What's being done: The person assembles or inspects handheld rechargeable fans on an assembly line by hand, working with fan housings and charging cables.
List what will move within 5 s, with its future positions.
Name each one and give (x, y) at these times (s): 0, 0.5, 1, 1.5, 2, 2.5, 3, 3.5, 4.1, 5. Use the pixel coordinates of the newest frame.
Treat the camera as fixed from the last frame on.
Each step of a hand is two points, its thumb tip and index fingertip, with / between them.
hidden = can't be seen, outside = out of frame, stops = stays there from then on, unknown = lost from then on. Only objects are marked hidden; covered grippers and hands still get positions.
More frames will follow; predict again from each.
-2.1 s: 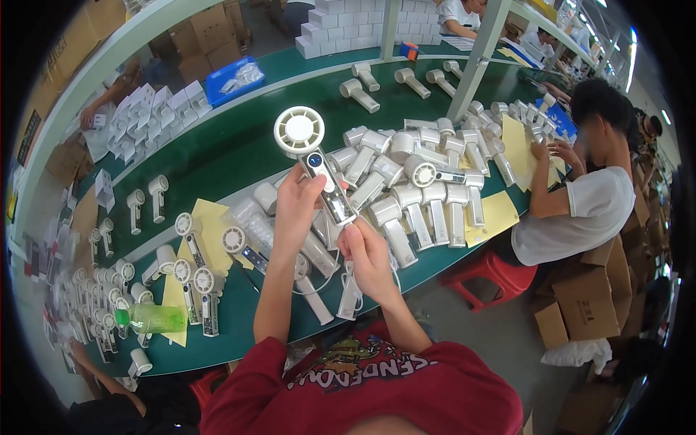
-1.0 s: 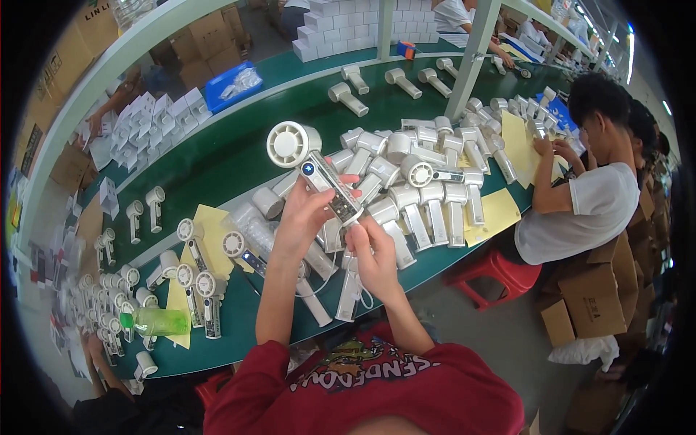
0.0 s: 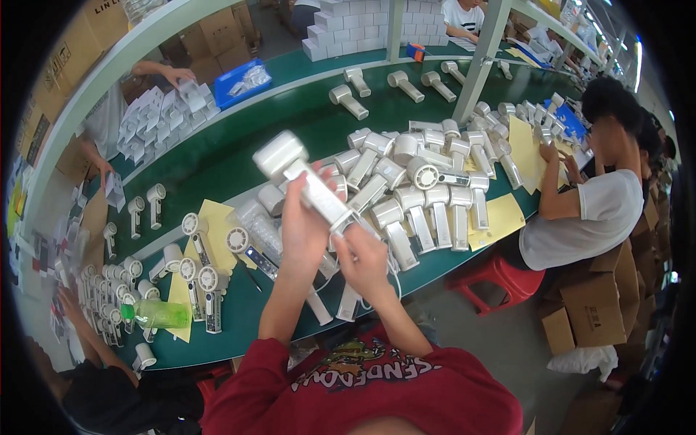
white handheld fan: (302, 179) (226, 134) (239, 144) (183, 182) stops
white handheld fan: (348, 101) (348, 101) (348, 101) (348, 101) (319, 83) (275, 157) (341, 193) (334, 184) (313, 178) (242, 190)
white charging cable: (343, 235) (393, 220) (411, 212) (416, 203) (441, 201) (363, 228) (366, 240) (372, 238) (361, 237) (333, 246)
left hand: (299, 175)/(316, 164) (213, 128)/(229, 123) (235, 137)/(242, 143) (233, 148)/(226, 147) (341, 116)/(331, 107) (307, 148)/(318, 148) (337, 177)/(350, 181) (350, 186)/(347, 181) (336, 186)/(335, 168) (285, 177)/(295, 160)
right hand: (339, 236)/(346, 244) (388, 222)/(387, 243) (408, 211)/(400, 232) (419, 205)/(410, 224) (441, 204)/(427, 214) (374, 230)/(361, 237) (364, 243)/(370, 244) (366, 240)/(365, 246) (356, 240)/(356, 242) (327, 249)/(332, 253)

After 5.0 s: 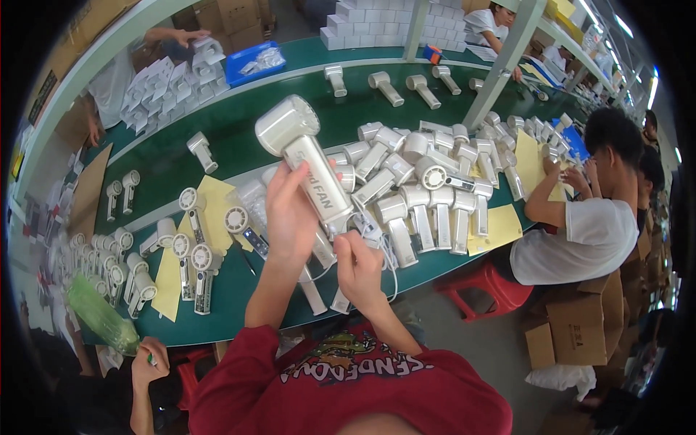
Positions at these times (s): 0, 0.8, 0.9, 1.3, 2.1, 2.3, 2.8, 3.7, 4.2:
white handheld fan: (307, 161) (216, 141) (207, 149) (223, 144) (209, 151) stops
white handheld fan: (336, 79) (336, 79) (336, 79) (336, 79) (311, 84) (332, 74) (304, 157) (312, 160) (299, 166)
white charging cable: (339, 237) (405, 209) (410, 216) (432, 211) (450, 211) (422, 205) (335, 212) (341, 229) (334, 233)
left hand: (299, 161)/(310, 145) (215, 140)/(231, 136) (212, 143)/(222, 139) (239, 145)/(225, 149) (325, 95)/(319, 84) (323, 88)/(323, 91) (322, 164)/(329, 160) (345, 190)/(342, 168) (315, 173)/(332, 168)
right hand: (333, 240)/(337, 244) (397, 216)/(392, 217) (403, 216)/(400, 216) (427, 215)/(419, 220) (449, 214)/(433, 217) (422, 209)/(408, 206) (334, 218)/(331, 227) (341, 231)/(335, 248) (331, 236)/(332, 253)

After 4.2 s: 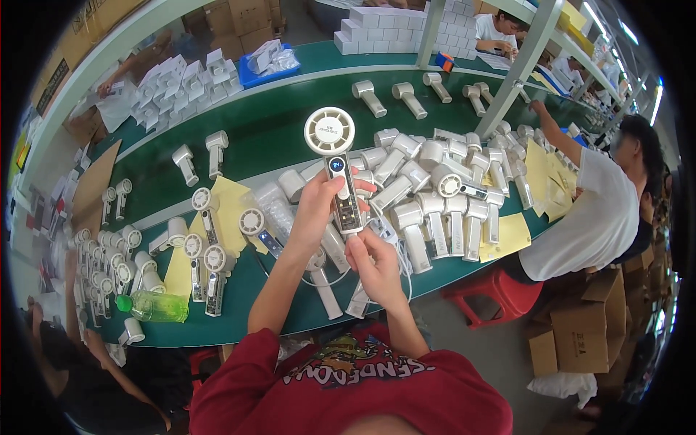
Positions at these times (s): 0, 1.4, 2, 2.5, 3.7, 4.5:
white handheld fan: (338, 167) (228, 146) (274, 158) (346, 182) (335, 205) (235, 281)
white charging cable: (355, 236) (407, 209) (392, 206) (383, 171) (422, 170) (422, 234)
left hand: (339, 176)/(355, 171) (218, 134)/(238, 135) (265, 146)/(295, 148) (327, 165)/(354, 174) (344, 211)/(332, 191) (241, 213)/(239, 209)
right hand: (352, 239)/(351, 255) (404, 219)/(399, 233) (392, 214)/(379, 216) (375, 179)/(378, 155) (414, 181)/(424, 159) (423, 241)/(420, 235)

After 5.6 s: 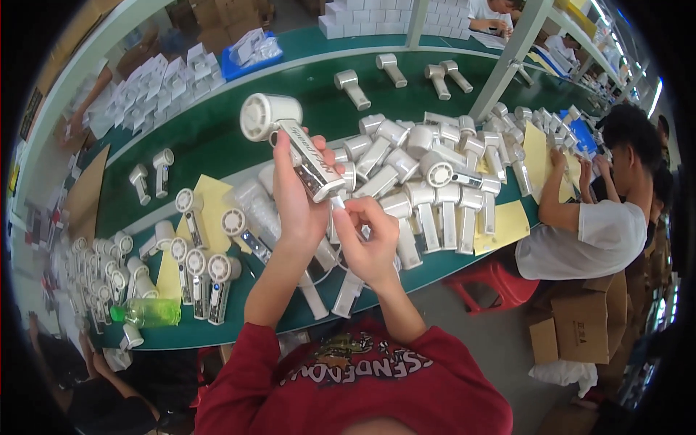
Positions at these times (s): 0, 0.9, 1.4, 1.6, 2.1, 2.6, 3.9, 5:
white handheld fan: (294, 147) (294, 167) (289, 165) (295, 165) (283, 164) (231, 149) (367, 232) (146, 264)
white charging cable: (338, 204) (327, 236) (331, 236) (335, 236) (316, 232) (362, 209) (406, 218) (395, 213)
left hand: (284, 134)/(310, 133) (318, 168)/(317, 161) (302, 171)/(310, 153) (314, 174)/(309, 153) (309, 169)/(311, 146) (219, 145)/(260, 133) (355, 203)/(371, 226) (157, 257)/(149, 254)
right hand: (334, 211)/(344, 214) (325, 241)/(325, 244) (331, 244)/(331, 243) (333, 243)/(335, 244) (315, 239)/(319, 241) (359, 216)/(348, 215) (406, 220)/(395, 197) (385, 222)/(387, 209)

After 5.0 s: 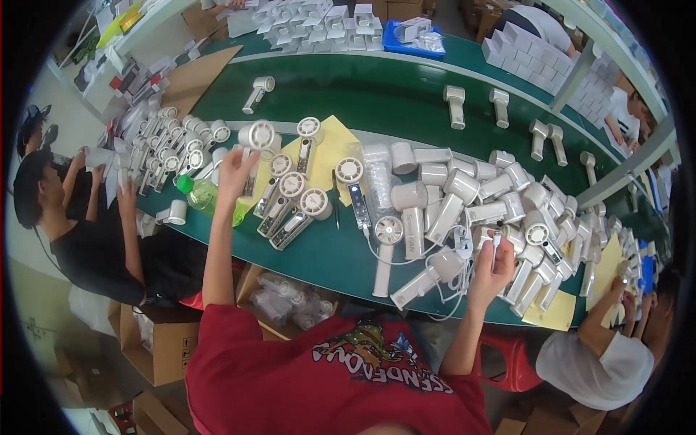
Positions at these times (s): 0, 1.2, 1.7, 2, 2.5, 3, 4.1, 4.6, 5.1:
white handheld fan: (253, 152) (262, 183) stops
white handheld fan: (455, 105) (444, 98) (451, 149) (445, 166) (457, 147) (455, 144) (404, 113) (411, 122) (389, 103)
white charging cable: (496, 241) (500, 282) (450, 206) (443, 217) (446, 216) (445, 215) (507, 253) (508, 252) (517, 253)
left hand: (257, 156)/(250, 149) (449, 94)/(447, 101) (444, 137)/(459, 148) (440, 151)/(453, 163) (463, 160)/(464, 153) (451, 155)/(461, 151) (405, 113)/(408, 108) (404, 110)/(427, 115) (395, 87)/(401, 97)
right hand: (485, 244)/(492, 234) (503, 283)/(493, 283) (449, 208)/(452, 211) (439, 221)/(444, 231) (443, 217)/(434, 228) (444, 218)/(436, 230) (505, 256)/(490, 273) (507, 255)/(492, 272) (515, 255)/(502, 269)

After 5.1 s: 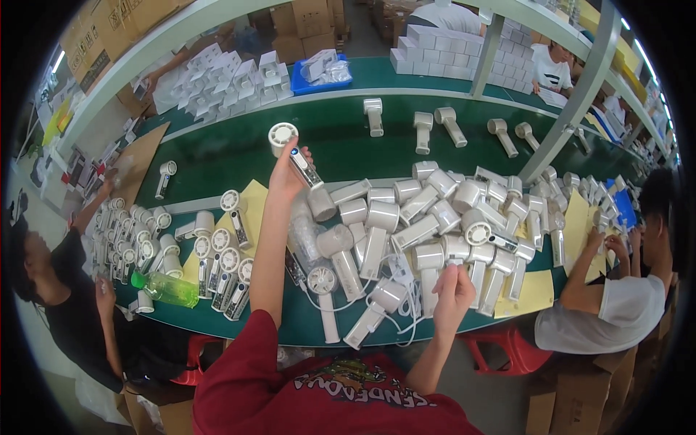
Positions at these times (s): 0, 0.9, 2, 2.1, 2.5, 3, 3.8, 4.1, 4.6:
white handheld fan: (295, 154) (275, 153) (260, 153) stops
white handheld fan: (374, 116) (374, 116) (371, 187) (361, 197) (347, 200) (348, 197) (310, 189) (268, 166) (306, 169)
white charging cable: (455, 263) (468, 257) (374, 248) (366, 256) (364, 267) (364, 273) (328, 269) (401, 254) (405, 258)
left hand: (293, 138)/(303, 144) (308, 126)/(291, 118) (355, 172)/(384, 188) (348, 185)/(378, 200) (343, 204)/(369, 217) (346, 210)/(358, 196) (297, 175)/(320, 166) (260, 160)/(280, 154) (282, 168)/(311, 162)
right hand: (453, 266)/(443, 284) (466, 259)/(455, 277) (369, 254)/(374, 259) (363, 262)/(369, 267) (361, 270)/(354, 281) (359, 276)/(357, 286) (323, 283)/(333, 296) (401, 264)/(389, 278) (404, 267)/(394, 282)

